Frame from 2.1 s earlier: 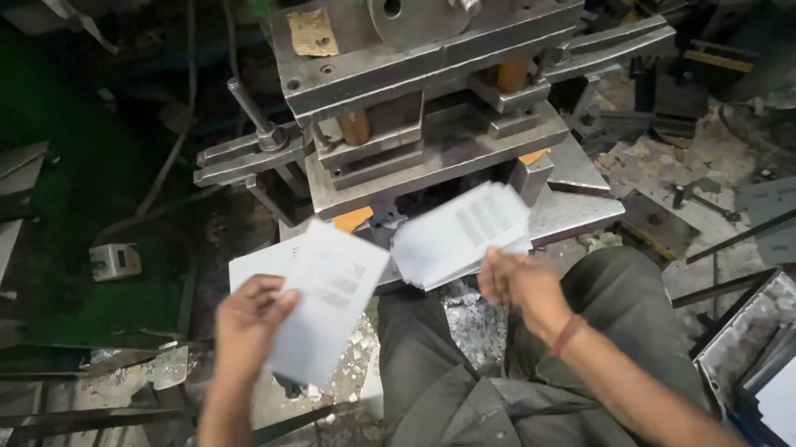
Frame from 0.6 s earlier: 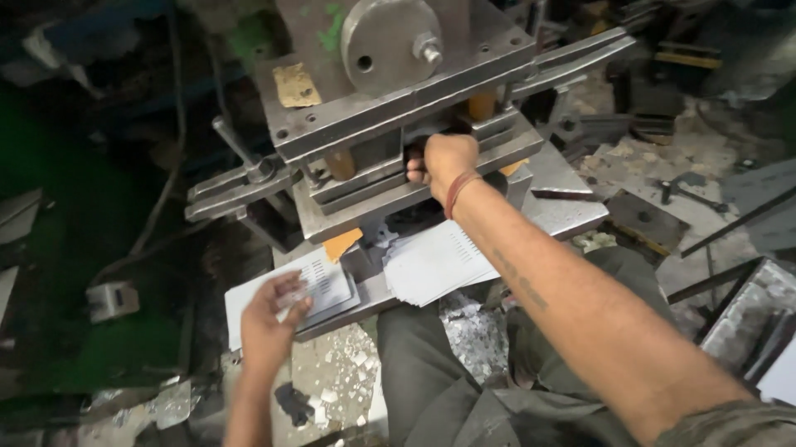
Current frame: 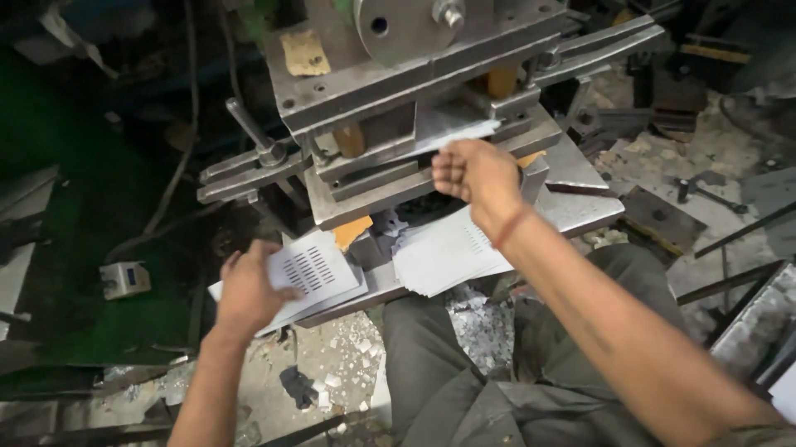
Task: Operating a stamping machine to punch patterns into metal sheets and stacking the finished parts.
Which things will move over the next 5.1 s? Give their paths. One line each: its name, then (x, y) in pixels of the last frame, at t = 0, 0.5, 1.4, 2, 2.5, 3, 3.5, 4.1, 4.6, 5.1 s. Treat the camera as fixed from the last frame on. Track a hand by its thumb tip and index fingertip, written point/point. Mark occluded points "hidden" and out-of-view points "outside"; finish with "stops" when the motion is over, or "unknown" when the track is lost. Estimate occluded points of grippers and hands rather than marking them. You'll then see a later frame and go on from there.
slotted metal sheet: (445, 133) (458, 245) (458, 245) (458, 245) (458, 245) (458, 245) hidden hidden hidden hidden
slotted metal sheet: (294, 278) (374, 306) (449, 103) hidden hidden (450, 197) (453, 246) stops
slotted metal sheet: hidden (298, 275) (298, 275) (298, 275) (298, 275) (304, 278) (303, 304) (449, 187) (445, 109) (441, 110)
left hand: (299, 302)/(278, 252) (351, 293)/(347, 285) (355, 304)/(343, 277) (354, 312)/(345, 286) (314, 309)/(293, 247) (309, 314)/(284, 257) (276, 294)/(269, 286) (344, 301)/(332, 271) (351, 330)/(340, 305) (366, 339)/(358, 314)
right hand: (457, 142)/(445, 151) (480, 281)/(476, 295) (466, 123)/(450, 123) (454, 129)/(437, 126) (459, 126)/(444, 131) (480, 209)/(473, 225) (451, 329)/(445, 326) (506, 193)/(490, 195) (464, 125)/(449, 122) (448, 133)/(437, 133)

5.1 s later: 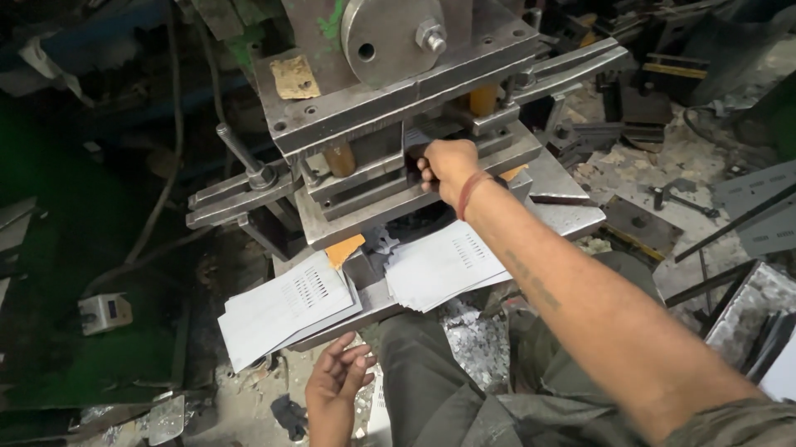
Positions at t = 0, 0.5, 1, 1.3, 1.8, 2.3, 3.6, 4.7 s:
slotted metal sheet: (425, 137) (418, 137) (431, 185) (438, 213) (450, 258) hidden (446, 264) hidden
slotted metal sheet: (289, 307) (289, 307) (283, 301) (278, 301) (321, 361) (437, 246) (421, 138) (452, 265)
slotted metal sheet: hidden hidden hidden hidden (274, 310) (274, 310) (294, 298) (344, 330)
left hand: (361, 364)/(351, 338) (365, 361)/(356, 331) (320, 321)/(289, 265) (303, 314)/(273, 272) (298, 342)/(289, 331) (347, 286)/(329, 254) (316, 335)/(282, 265) (319, 326)/(311, 314)
right hand: (432, 157)/(421, 157) (439, 151)/(425, 149) (441, 142)/(424, 149) (444, 143)/(428, 148) (487, 274)/(485, 293) (478, 254)/(463, 250) (441, 153)/(424, 157) (473, 305)/(472, 322)

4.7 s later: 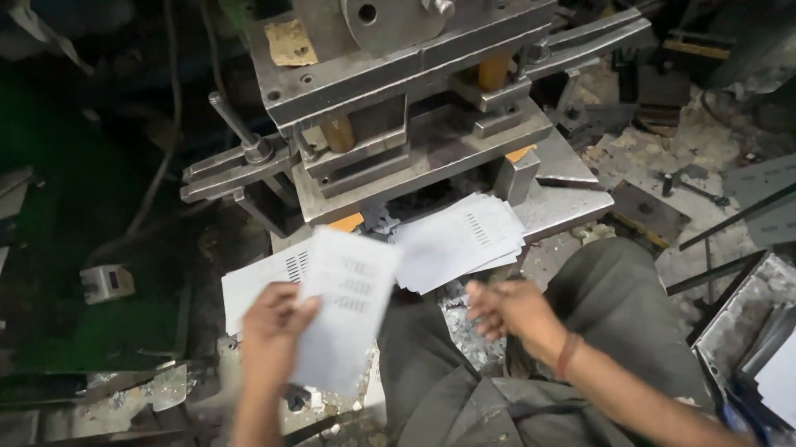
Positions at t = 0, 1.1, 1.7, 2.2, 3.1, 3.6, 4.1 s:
slotted metal sheet: (338, 310) (442, 108) (428, 111) (436, 144) (464, 253) stops
slotted metal sheet: (264, 277) (264, 277) (289, 277) (288, 272) (350, 316) (446, 151) (439, 104)
left hand: (313, 305)/(306, 292) (347, 306)/(340, 282) (308, 315)/(287, 249) (302, 307)/(275, 237) (325, 300)/(324, 289) (339, 299)/(329, 263) (351, 322)/(343, 294)
right hand: (471, 287)/(469, 305) (448, 127)/(430, 125) (438, 130)/(421, 134) (447, 122)/(430, 130) (440, 337)/(431, 311) (482, 161)/(467, 163) (450, 127)/(434, 123)

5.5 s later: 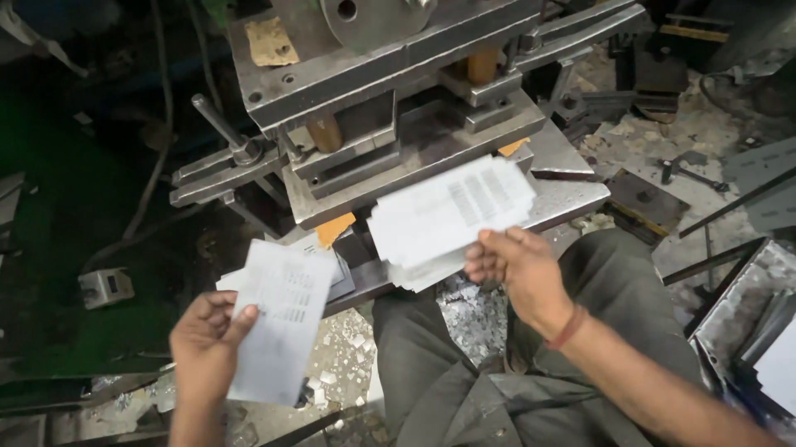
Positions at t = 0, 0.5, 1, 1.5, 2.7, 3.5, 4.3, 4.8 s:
slotted metal sheet: (450, 209) (436, 251) (436, 251) (436, 251) (436, 251) hidden hidden hidden
slotted metal sheet: (279, 320) (420, 255) (422, 110) (421, 111) (412, 120) (436, 245) stops
slotted metal sheet: (233, 281) (233, 281) (233, 281) (233, 281) (289, 355) (406, 293) (424, 104) (426, 106)
left hand: (248, 311)/(241, 300) (347, 273)/(331, 242) (335, 304)/(326, 278) (301, 302)/(289, 274) (260, 372)/(242, 366) (373, 298)/(365, 272) (329, 356)/(318, 332) (343, 360)/(334, 339)
right hand: (487, 237)/(483, 244) (463, 262)/(455, 269) (442, 130)/(424, 127) (432, 131)/(413, 128) (429, 131)/(415, 130) (441, 306)/(433, 305) (430, 132)/(418, 131) (431, 124)/(416, 123)

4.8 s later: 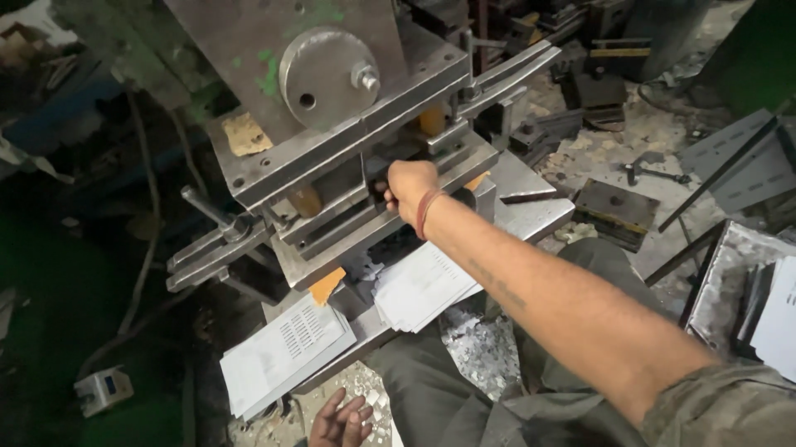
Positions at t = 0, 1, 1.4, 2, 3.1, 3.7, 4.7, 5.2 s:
slotted metal sheet: (388, 164) (374, 172) hidden hidden (397, 285) stops
slotted metal sheet: (282, 351) (282, 351) (282, 351) (287, 348) (298, 410) (399, 253) (381, 161) (370, 169)
left hand: (352, 418)/(340, 398) (377, 412)/(364, 391) (333, 384)/(321, 361) (312, 371)/(286, 314) (282, 409)/(267, 399) (336, 404)/(325, 381) (381, 399)/(368, 379) (299, 352)/(279, 323)
right hand: (398, 176)/(384, 177) (397, 182)/(383, 184) (402, 181)/(383, 180) (394, 181)/(381, 182) (439, 385)/(423, 373) (456, 251)/(445, 256) (398, 186)/(383, 184) (393, 187)/(380, 189)

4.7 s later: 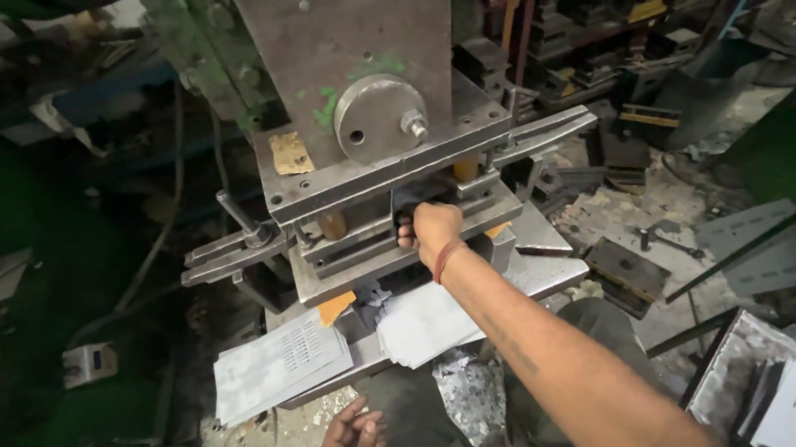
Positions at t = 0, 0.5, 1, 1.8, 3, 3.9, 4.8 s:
slotted metal sheet: (414, 196) (404, 204) (392, 212) (413, 325) (413, 325) (413, 325) hidden
slotted metal sheet: (279, 365) (279, 365) (272, 363) (382, 385) (403, 196) (396, 239) (436, 324)
slotted metal sheet: hidden hidden hidden (268, 370) (268, 370) (256, 418) (428, 259)
left hand: (372, 427)/(361, 404) (299, 369)/(284, 336) (306, 392)/(275, 334) (357, 372)/(348, 351) (317, 378)/(308, 356) (241, 406)/(223, 396) (331, 368)/(318, 335)
right hand: (421, 217)/(407, 213) (417, 217)/(404, 218) (424, 209)/(405, 220) (425, 392)/(425, 400) (419, 211)/(405, 210) (427, 230)/(421, 235) (468, 245)/(457, 245)

